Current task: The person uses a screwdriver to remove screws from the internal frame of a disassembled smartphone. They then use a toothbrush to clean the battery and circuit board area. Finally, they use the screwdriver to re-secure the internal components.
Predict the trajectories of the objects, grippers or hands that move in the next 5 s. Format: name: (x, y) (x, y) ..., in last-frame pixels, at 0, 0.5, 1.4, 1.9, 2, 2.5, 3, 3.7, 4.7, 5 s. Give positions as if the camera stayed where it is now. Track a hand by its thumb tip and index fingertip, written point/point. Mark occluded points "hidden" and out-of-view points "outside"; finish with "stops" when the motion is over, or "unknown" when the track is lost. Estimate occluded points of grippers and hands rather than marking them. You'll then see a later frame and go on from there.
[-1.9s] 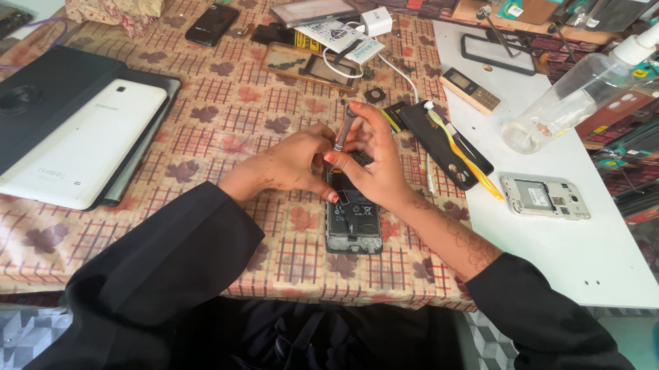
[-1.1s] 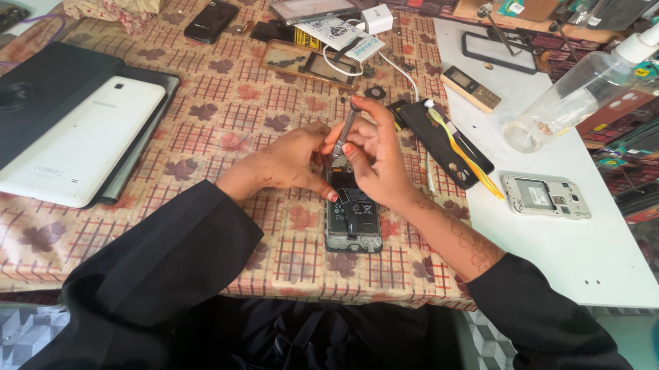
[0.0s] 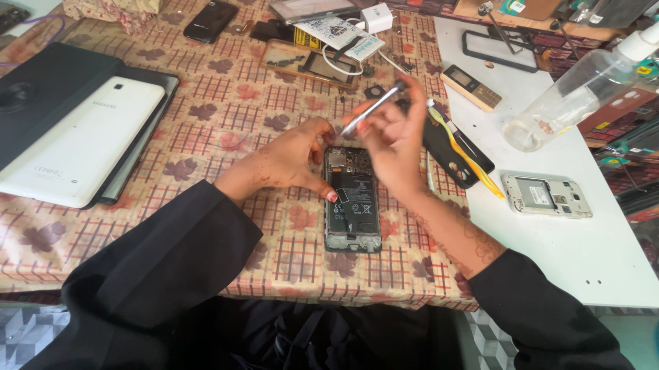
silver precision screwdriver: (369, 111) (356, 116) (354, 118) (346, 112) (348, 109) (346, 114) stops
left hand: (332, 201)/(332, 142) (332, 201)/(331, 139) (332, 202)/(332, 139) (331, 201)/(331, 139) (329, 201)/(336, 127) (328, 177)/(326, 134) (317, 149)/(322, 141) (314, 144)/(321, 142) (320, 148)/(323, 143) (319, 149)/(323, 142)
right hand: (361, 124)/(400, 75) (347, 130)/(376, 82) (345, 132)/(371, 82) (342, 127)/(362, 78) (339, 132)/(364, 81) (335, 137)/(361, 84) (336, 133)/(362, 79) (343, 133)/(361, 79) stops

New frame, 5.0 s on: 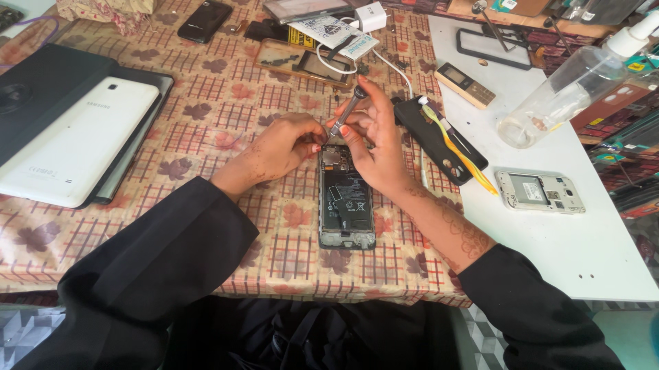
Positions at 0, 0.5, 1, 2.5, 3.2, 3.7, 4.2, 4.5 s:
silver precision screwdriver: (346, 114) (340, 118) (338, 119) (358, 112) (390, 109) (388, 111) (379, 108) (380, 112)
left hand: (316, 147)/(319, 141) (317, 149)/(319, 141) (311, 148)/(317, 142) (312, 141)/(316, 133) (295, 149)/(281, 149) (291, 148)/(272, 148) (298, 135)/(270, 150) (298, 137)/(270, 151)
right hand: (343, 128)/(360, 79) (333, 130)/(353, 82) (333, 132)/(353, 83) (356, 119)/(380, 79) (392, 113)/(414, 80) (389, 116)/(410, 82) (370, 111)/(392, 77) (382, 114)/(393, 80)

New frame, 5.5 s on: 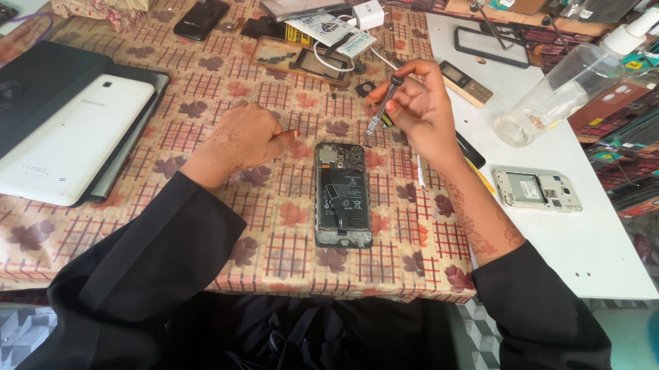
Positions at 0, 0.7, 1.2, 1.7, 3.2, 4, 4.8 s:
left hand: (296, 135)/(267, 148) (296, 134)/(267, 147) (297, 135)/(269, 147) (297, 136)/(268, 149) (296, 136)/(284, 128) (313, 138)/(310, 132) (312, 136)/(308, 130)

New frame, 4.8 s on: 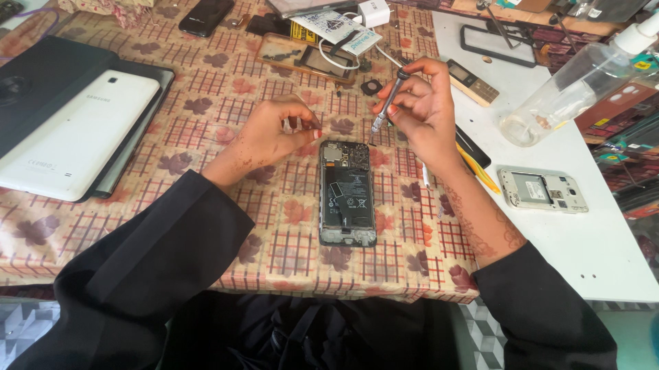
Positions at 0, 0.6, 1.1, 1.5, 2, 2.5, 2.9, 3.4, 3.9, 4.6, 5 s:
silver precision screwdriver: (387, 104) (382, 104) (383, 105) (386, 104) (382, 104) (374, 106) (391, 117) (386, 120) (387, 120) (377, 122) (383, 129)
left hand: (317, 135)/(313, 128) (316, 136)/(312, 128) (316, 134)/(312, 128) (316, 135)/(312, 128) (326, 155)/(328, 139) (318, 151)/(318, 143) (279, 159)/(268, 149) (273, 155)/(269, 148) (275, 156)/(268, 149) (277, 159)/(272, 143) (276, 158)/(274, 142)
right hand: (394, 109)/(409, 69) (380, 113)/(395, 75) (379, 113)/(396, 74) (391, 106)/(404, 67) (385, 108)/(409, 67) (379, 103)/(413, 73) (392, 111)/(411, 80) (387, 117)/(408, 85) (387, 118)/(408, 86) (371, 124)/(388, 91) (391, 123)/(400, 95)

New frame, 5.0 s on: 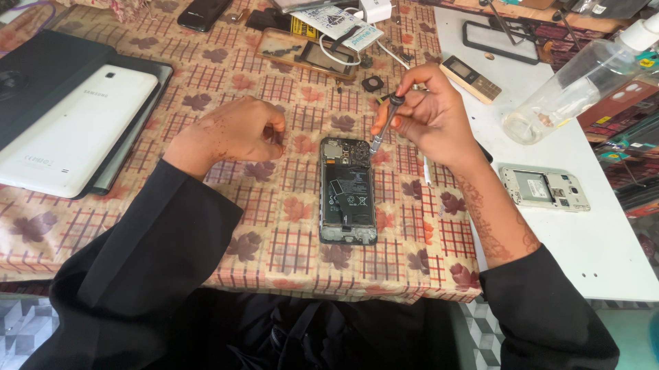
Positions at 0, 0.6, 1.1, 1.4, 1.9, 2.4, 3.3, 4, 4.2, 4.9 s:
left hand: (277, 154)/(275, 138) (275, 153)/(274, 137) (271, 139)/(274, 132) (272, 151)/(262, 139) (268, 147)/(265, 137) (268, 141)/(266, 132) (262, 141)/(265, 132) (276, 142)/(264, 136) (282, 131)/(269, 125) (291, 139)/(279, 130)
right hand: (393, 119)/(403, 91) (387, 120)/(399, 91) (384, 119)/(398, 87) (391, 111)/(398, 80) (387, 111)/(390, 80) (379, 116)/(389, 79) (388, 110)/(399, 76) (372, 120)/(388, 80) (383, 115)/(386, 84) (387, 114)/(395, 79)

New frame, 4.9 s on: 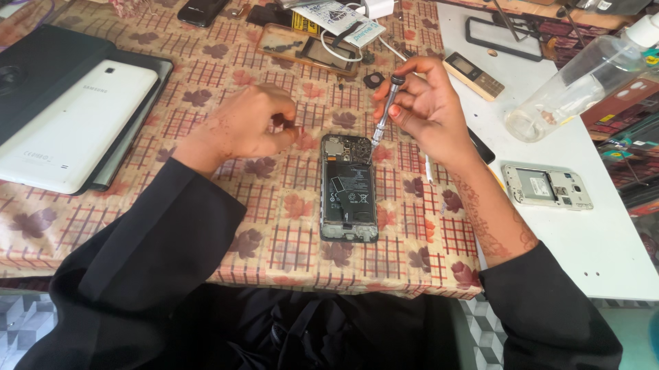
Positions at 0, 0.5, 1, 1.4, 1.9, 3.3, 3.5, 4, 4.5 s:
left hand: (293, 135)/(281, 126) (306, 141)/(287, 133) stops
right hand: (390, 110)/(399, 74) (389, 112)/(398, 76) (389, 113)/(398, 77) (382, 113)/(389, 78) (378, 118)/(391, 81) (382, 118)/(398, 75) (389, 115)/(400, 84) stops

